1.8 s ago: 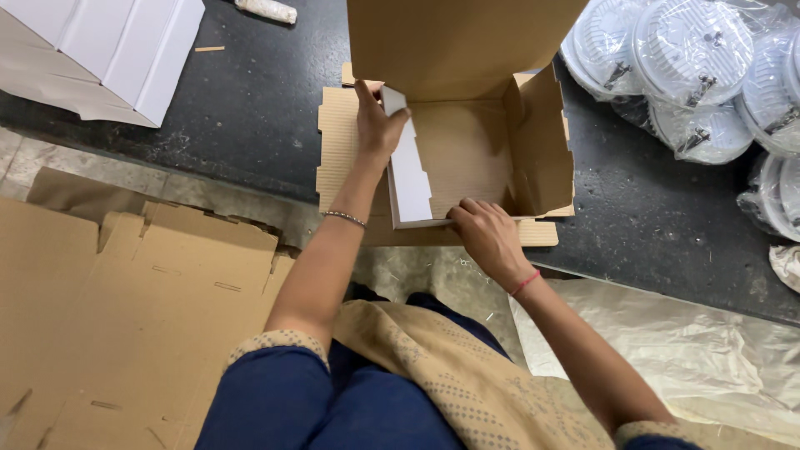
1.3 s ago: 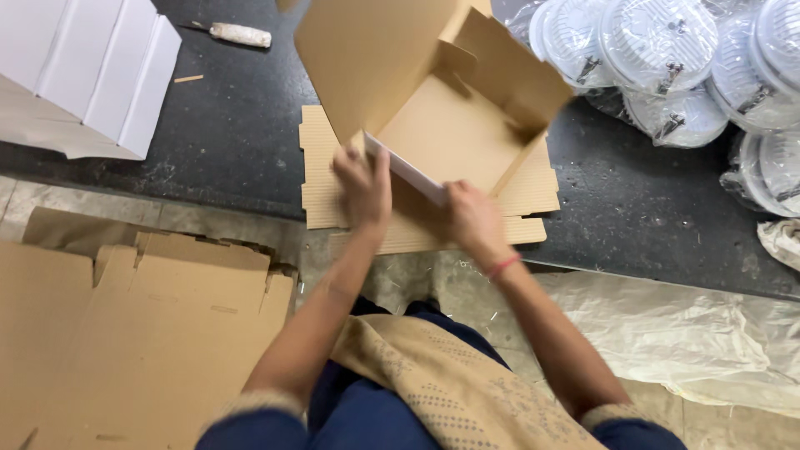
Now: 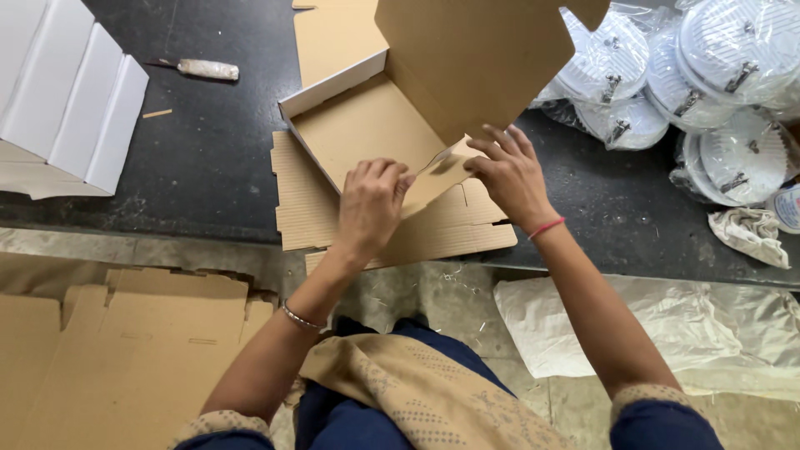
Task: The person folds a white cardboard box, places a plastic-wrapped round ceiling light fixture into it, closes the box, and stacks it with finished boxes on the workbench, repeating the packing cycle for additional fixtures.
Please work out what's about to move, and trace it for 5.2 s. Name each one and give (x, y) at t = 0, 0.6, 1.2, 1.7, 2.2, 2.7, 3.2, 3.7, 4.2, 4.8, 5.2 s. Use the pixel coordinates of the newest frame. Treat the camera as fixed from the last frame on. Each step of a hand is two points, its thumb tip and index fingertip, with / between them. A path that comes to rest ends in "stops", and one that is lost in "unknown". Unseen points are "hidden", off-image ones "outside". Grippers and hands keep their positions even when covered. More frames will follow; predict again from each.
white folding cardboard box: (381, 135) (373, 136) (369, 126) (368, 133) (365, 145) (371, 151) (378, 155) (378, 155) (381, 140) (387, 161) (382, 156)
plastic-wrapped round white light fixture: (602, 56) (602, 56) (602, 56) (602, 56) (602, 56) (597, 53) (511, 120) (378, 157) (380, 160) hidden hidden
left hand: (413, 178)/(402, 167) (399, 217)/(377, 194) (380, 180)/(365, 159) (400, 186)/(381, 188) (431, 202)/(406, 158) (402, 214)/(417, 203) (373, 199)/(374, 182) (278, 170)/(269, 155) (278, 15)/(261, 6) (310, 175)/(323, 159) (347, 242)/(335, 182)
right hand: (474, 173)/(470, 164) (475, 185)/(441, 170) (444, 142)/(416, 131) (403, 192)/(413, 171) (431, 166)/(438, 130) (588, 107)/(599, 83) (574, 119)/(573, 89) (400, 212)/(388, 185) outside (471, 159)/(450, 142) (453, 213)/(445, 165)

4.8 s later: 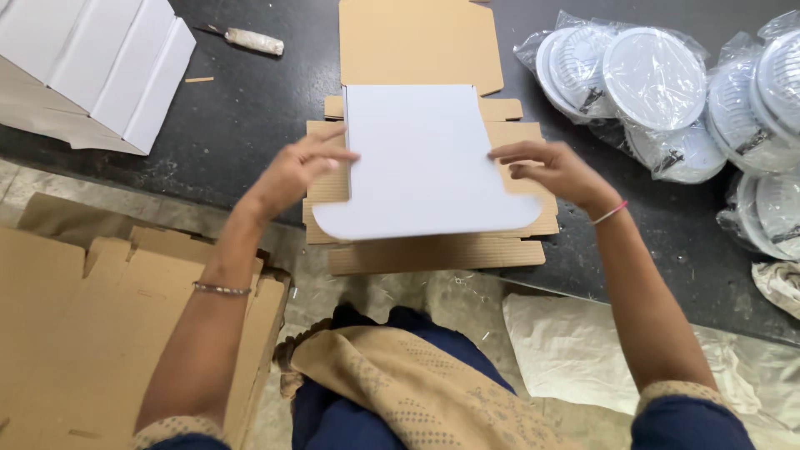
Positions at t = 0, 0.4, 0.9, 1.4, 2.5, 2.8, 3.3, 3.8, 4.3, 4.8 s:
white folding cardboard box: (419, 160) (414, 153) (429, 92) (429, 84) (428, 85) (428, 87) (441, 166) (248, 36) outside outside
left hand: (339, 162)/(354, 148) (365, 234)/(362, 172) (363, 41)/(337, 23) outside (365, 66)/(339, 66) (362, 49)/(342, 44) (367, 179)/(337, 150) (245, 215)/(181, 200) outside outside
right hand: (505, 169)/(486, 148) (478, 221)/(477, 171) (525, 58)/(543, 26) (543, 25)/(545, 5) (523, 85)/(532, 85) (503, 107)/(526, 105) (539, 161)/(492, 163) (384, 53)/(366, 38) outside (333, 55)/(322, 72)

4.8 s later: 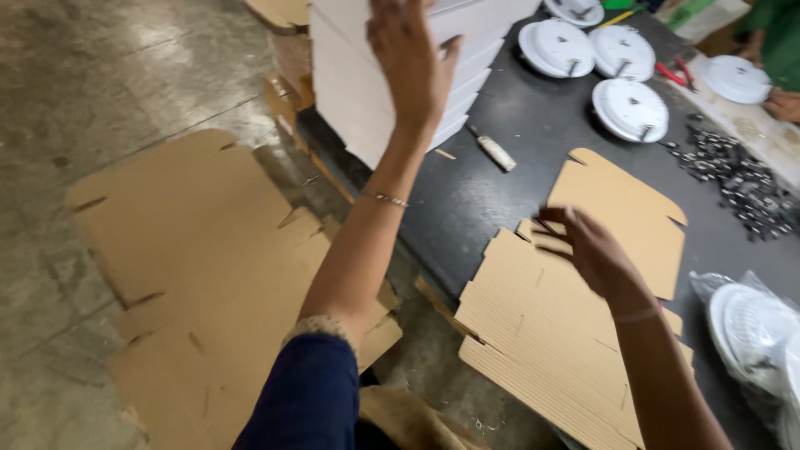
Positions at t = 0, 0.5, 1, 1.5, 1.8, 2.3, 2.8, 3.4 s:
white folding cardboard box: (456, 10) outside hidden hidden hidden hidden hidden hidden
left hand: (460, 31)/outside (456, 38)/outside (422, 144)/(395, 115) (442, 309)/(440, 283) (430, 297)/(427, 276) (464, 313)/(464, 302) (485, 316)/(487, 288) (559, 281)/(536, 256)
right hand: (569, 203)/(541, 205) outside (579, 167)/(571, 180) (520, 430)/(524, 394) (623, 415)/(666, 420) (638, 420)/(671, 420) (632, 417)/(640, 395) (642, 337)/(617, 329)

